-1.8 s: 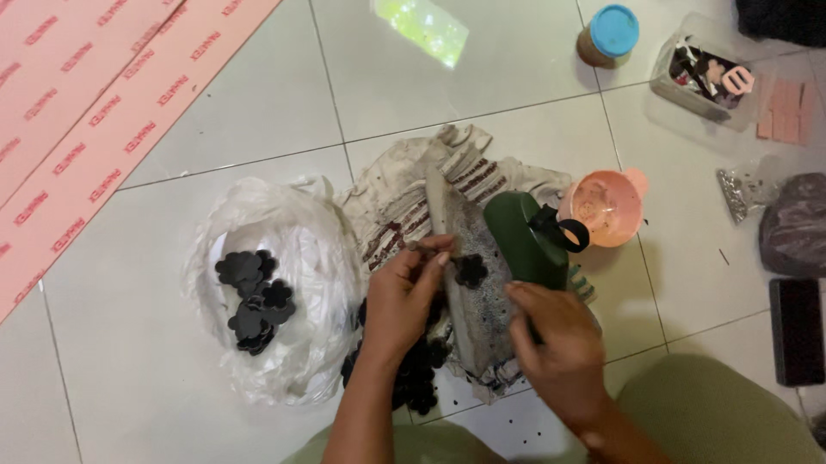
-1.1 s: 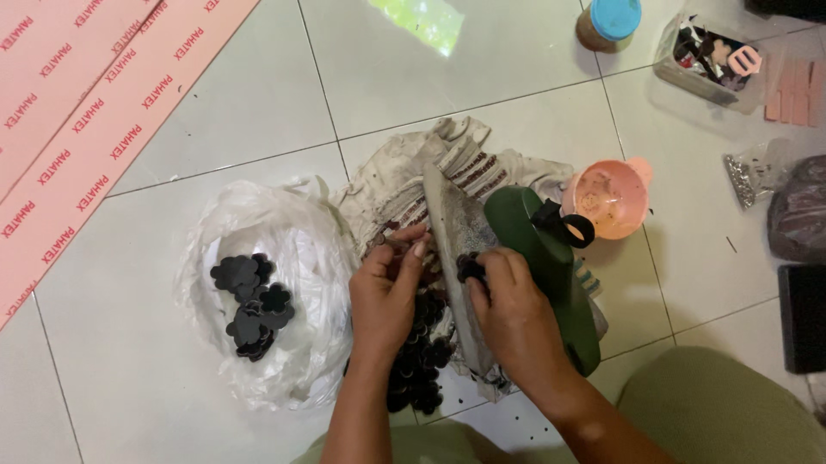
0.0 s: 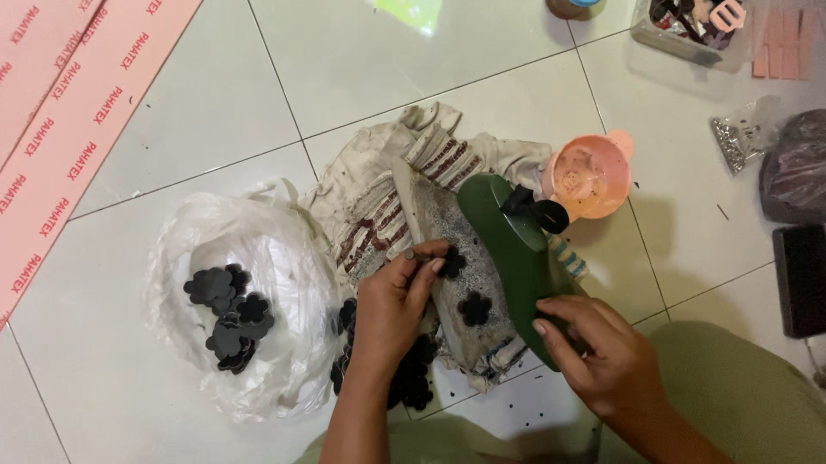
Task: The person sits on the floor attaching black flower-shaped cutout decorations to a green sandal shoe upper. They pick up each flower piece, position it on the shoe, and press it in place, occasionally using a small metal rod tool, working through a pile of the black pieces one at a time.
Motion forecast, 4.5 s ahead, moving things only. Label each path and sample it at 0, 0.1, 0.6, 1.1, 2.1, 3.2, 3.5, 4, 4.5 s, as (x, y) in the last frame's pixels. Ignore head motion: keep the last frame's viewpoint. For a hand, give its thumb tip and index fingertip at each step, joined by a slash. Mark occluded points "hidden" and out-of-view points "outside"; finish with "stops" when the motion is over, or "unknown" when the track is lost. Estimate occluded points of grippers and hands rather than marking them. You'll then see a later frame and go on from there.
green shoe last with black strap: (519, 264) (520, 264) (513, 257) (540, 249) hidden (536, 238) (519, 250) (512, 243) (512, 243)
metal punch rod: (422, 255) (423, 256) (449, 254) (466, 251) (475, 246) (472, 249) (445, 246) (474, 280) (334, 251)
black flower cutout: (450, 263) (450, 263) (450, 263) hidden hidden hidden (470, 255) (502, 281) hidden
left hand: (438, 266)/(439, 248) (439, 265)/(440, 248) (453, 265)/(455, 245) (450, 281)/(464, 245) (464, 271)/(473, 248) (467, 263)/(470, 244) (456, 259)/(458, 238) (487, 287)/(496, 269) (360, 240)/(359, 225)
right hand: (543, 330)/(548, 306) (546, 327)/(551, 306) (497, 334)/(559, 244) (547, 333)/(587, 248) (681, 309)/outside (523, 320)/(556, 246) (515, 314)/(586, 240) (517, 293)/(535, 259) (513, 304)/(493, 274)

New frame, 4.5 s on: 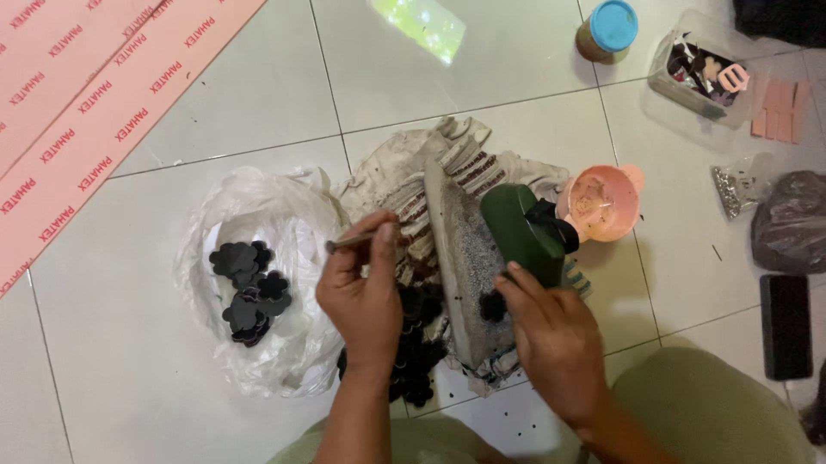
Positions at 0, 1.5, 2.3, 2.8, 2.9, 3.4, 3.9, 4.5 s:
green shoe last with black strap: (527, 255) (522, 268) (523, 255) (551, 300) (544, 294) (650, 318) (584, 289) (526, 263)
metal punch rod: (359, 240) (443, 251) (486, 257) (491, 256) (492, 256) (496, 255) (496, 257) (456, 244)
black flower cutout: (492, 305) (470, 264) hidden hidden hidden hidden hidden (481, 259)
left hand: (385, 232)/(386, 219) (456, 260)/(461, 250) (476, 272)/(487, 241) (469, 281)/(481, 259) (469, 279)/(484, 258) (481, 270)/(489, 255) (487, 270)/(490, 255) (466, 256)/(466, 252)
right hand: (517, 316)/(502, 283) (527, 311)/(564, 263) (506, 321)/(556, 255) (543, 361)/(602, 270) (537, 379)/(578, 290) (554, 370)/(627, 283) (664, 351)/outside (509, 317)/(576, 256)

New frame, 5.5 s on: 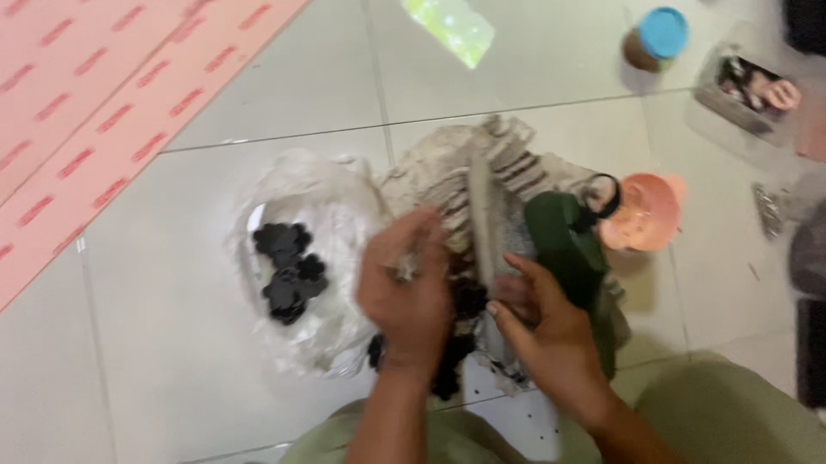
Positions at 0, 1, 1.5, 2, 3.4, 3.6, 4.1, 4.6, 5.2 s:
green shoe last with black strap: (572, 264) (572, 264) (572, 264) (572, 264) (541, 269) (537, 268) (547, 260) (547, 264) (553, 262)
metal punch rod: (409, 264) (461, 227) (449, 246) (406, 243) (433, 221) (430, 230) (437, 242) (440, 247) (496, 261)
black flower cutout: hidden (343, 263) (493, 256) (502, 254) (500, 258) (500, 258) (500, 258) (500, 258) hidden
black flower cutout: hidden hidden hidden (440, 262) (507, 203) (516, 202) stops
left hand: (432, 227)/(427, 215) (475, 230)/(478, 208) (472, 247)/(472, 252) (418, 251)/(405, 247) (448, 224)/(452, 206) (439, 243)/(451, 233) (448, 247)/(452, 238) (462, 256)/(464, 248) (493, 269)/(495, 253)
right hand: (499, 306)/(513, 260) (360, 270)/(357, 254) (508, 256)/(498, 243) (524, 264)/(511, 250) (507, 335)/(577, 264) (503, 332)/(571, 262) (528, 323)/(583, 253) (531, 327)/(584, 259) (529, 325)/(590, 253)

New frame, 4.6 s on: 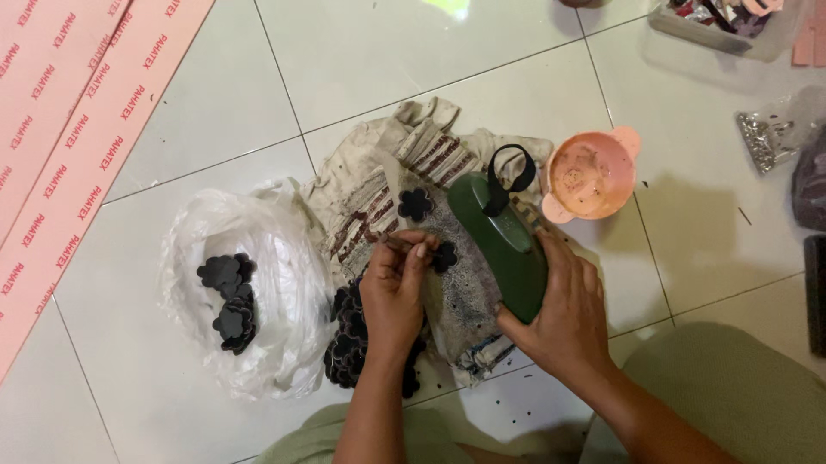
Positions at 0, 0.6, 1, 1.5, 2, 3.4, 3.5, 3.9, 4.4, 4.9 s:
green shoe last with black strap: (501, 247) (501, 247) (617, 255) (514, 290) (507, 299) (511, 262) (498, 268) (465, 284) stops
metal punch rod: (398, 244) (452, 250) (469, 241) hidden hidden (476, 239) (459, 238) (442, 247) (349, 242) (312, 251)
black flower cutout: (443, 255) hidden hidden hidden hidden hidden hidden (467, 255) (451, 268) hidden
left hand: (421, 249)/(422, 240) (450, 259)/(449, 243) (461, 258)/(460, 237) (460, 259)/(465, 240) (474, 263)/(477, 241) (468, 251)/(469, 234) (461, 250)/(464, 234) (457, 256)/(462, 242) (369, 236)/(366, 232) (324, 241)/(324, 234)
right hand: (503, 309)/(547, 233) (499, 308)/(550, 227) (574, 332)/(631, 244) (543, 361)/(570, 271) (546, 362)/(573, 266) (524, 320)/(561, 247) (518, 308)/(561, 238) (482, 279)/(505, 239) (478, 267)/(484, 233) (462, 190)/(441, 163)

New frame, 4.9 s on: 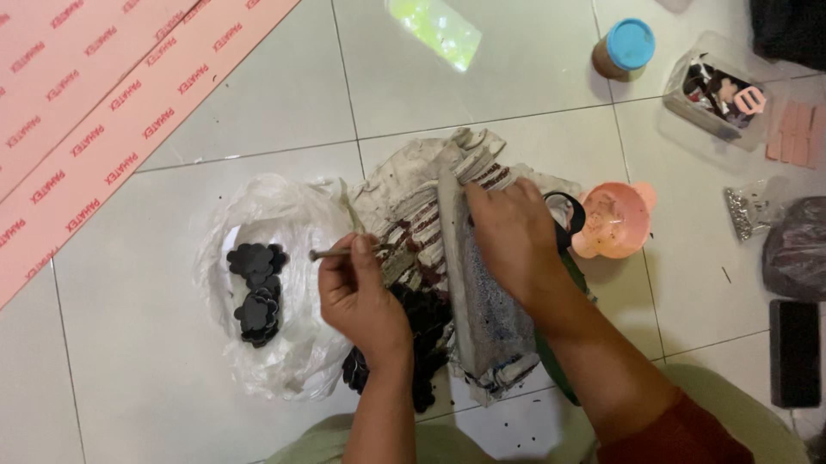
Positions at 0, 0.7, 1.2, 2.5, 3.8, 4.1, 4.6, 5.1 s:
green shoe last with black strap: (555, 296) (556, 298) (545, 296) (539, 306) (683, 332) (532, 297) (530, 277) (529, 289)
metal punch rod: (343, 251) (434, 252) (442, 256) hidden (496, 268) (482, 265) (459, 259) (461, 287)
black flower cutout: (485, 219) (485, 219) (485, 219) hidden hidden hidden (493, 270) (506, 289)
left hand: (359, 242)/(357, 237) (457, 257)/(459, 249) (452, 260)/(453, 260) (478, 288)/(482, 274) (490, 277)/(493, 263) (487, 285)/(485, 275) (474, 269)/(474, 272) (486, 283)/(480, 275)
right hand: (488, 216)/(472, 188) (520, 254)/(526, 219) (551, 323)/(576, 276) (547, 382)/(583, 296) (590, 355)/(654, 288) (520, 358)/(556, 283) (516, 316)/(573, 277) (520, 295)/(542, 256)

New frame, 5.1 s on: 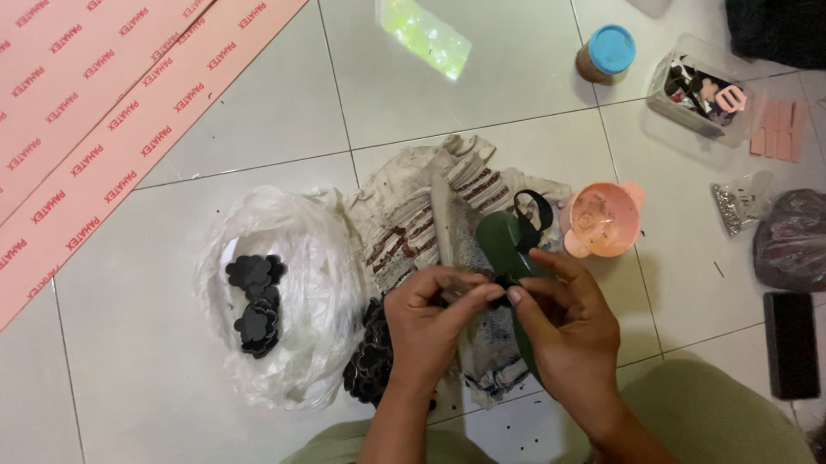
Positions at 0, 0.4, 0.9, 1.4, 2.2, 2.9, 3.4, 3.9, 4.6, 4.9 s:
green shoe last with black strap: (516, 277) (516, 277) (516, 277) (516, 277) (516, 277) (516, 277) (524, 275) (517, 274) (524, 282) (589, 280)
metal punch rod: (458, 291) (412, 258) (144, 346) (109, 370) (200, 286) (426, 256) (436, 258) (439, 260) (479, 276) (491, 270)
black flower cutout: (502, 290) (483, 283) (442, 285) (442, 285) hidden hidden hidden hidden hidden hidden
black flower cutout: hidden hidden hidden (265, 267) (335, 270) (471, 277) (472, 278) (472, 278) hidden hidden
left hand: (482, 286)/(476, 278) (418, 260)/(418, 243) (137, 346)/(126, 323) (97, 370)/(95, 350) (195, 282)/(195, 261) (430, 256)/(434, 241) (448, 265)/(454, 259) (448, 269)/(452, 262) (473, 287)/(480, 272) (476, 286)/(483, 266)
right hand: (516, 296)/(536, 257) (501, 291)/(517, 251) (469, 283)/(468, 252) (270, 280)/(263, 245) (344, 271)/(334, 258) (482, 286)/(481, 263) (497, 323)/(563, 266) (495, 325)/(551, 268) (510, 357)/(565, 275) (569, 366)/(622, 288)

